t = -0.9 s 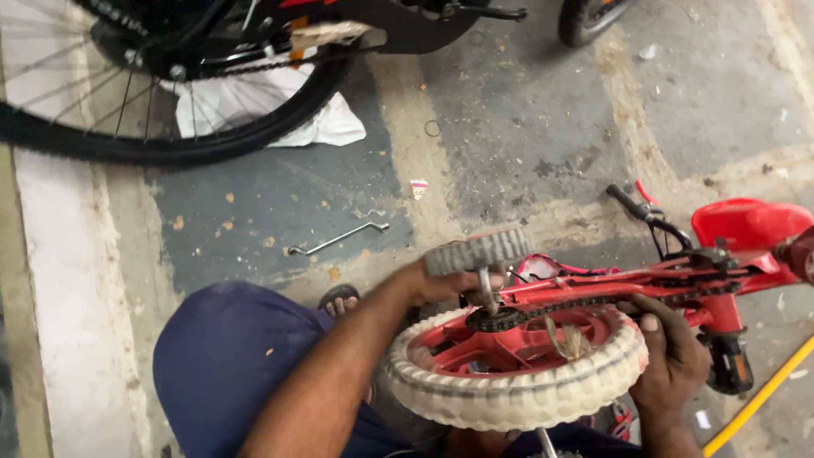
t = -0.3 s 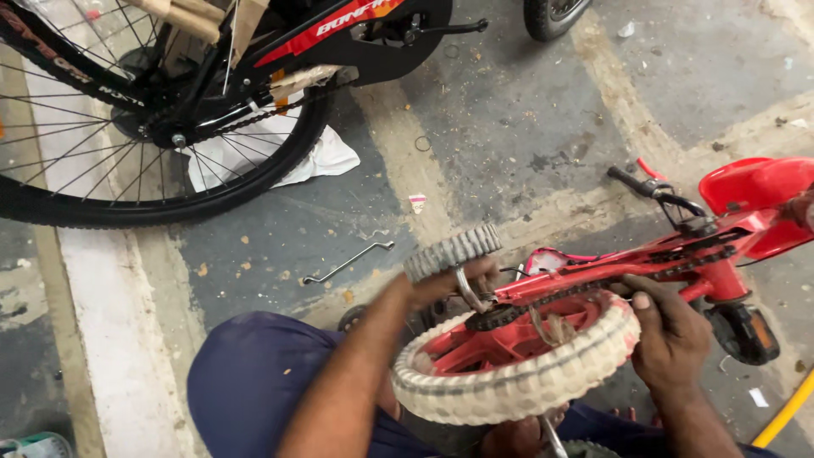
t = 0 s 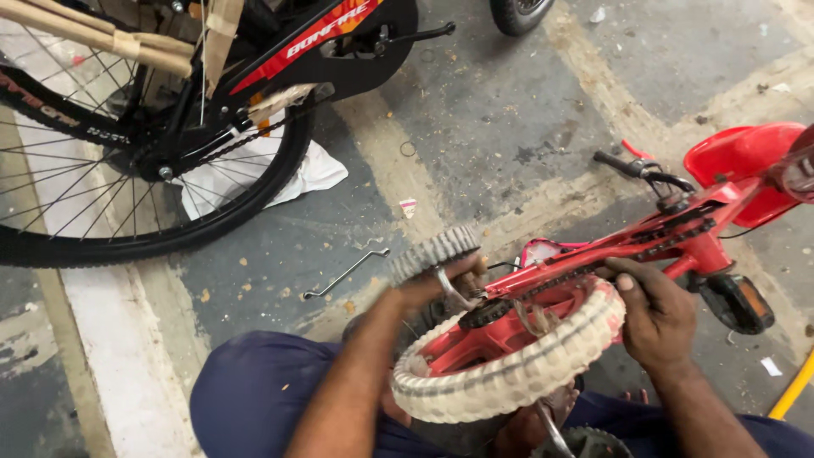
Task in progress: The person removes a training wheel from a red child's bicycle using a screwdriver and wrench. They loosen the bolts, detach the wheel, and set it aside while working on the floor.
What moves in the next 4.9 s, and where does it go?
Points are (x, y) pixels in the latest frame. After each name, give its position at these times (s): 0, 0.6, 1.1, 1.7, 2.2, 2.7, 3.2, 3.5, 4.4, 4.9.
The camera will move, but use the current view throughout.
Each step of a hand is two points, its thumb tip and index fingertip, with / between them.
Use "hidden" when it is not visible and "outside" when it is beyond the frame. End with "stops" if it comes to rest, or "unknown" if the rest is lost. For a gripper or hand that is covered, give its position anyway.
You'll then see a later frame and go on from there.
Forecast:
left hand: (482, 265)/(484, 280) (466, 272)/(461, 278) (473, 273)/(477, 278) (485, 270)/(490, 270) (485, 273)/(482, 270) (483, 274)/(489, 271) (484, 267)/(485, 276) (483, 269)/(482, 281) (479, 268)/(482, 275) (463, 262)/(475, 273)

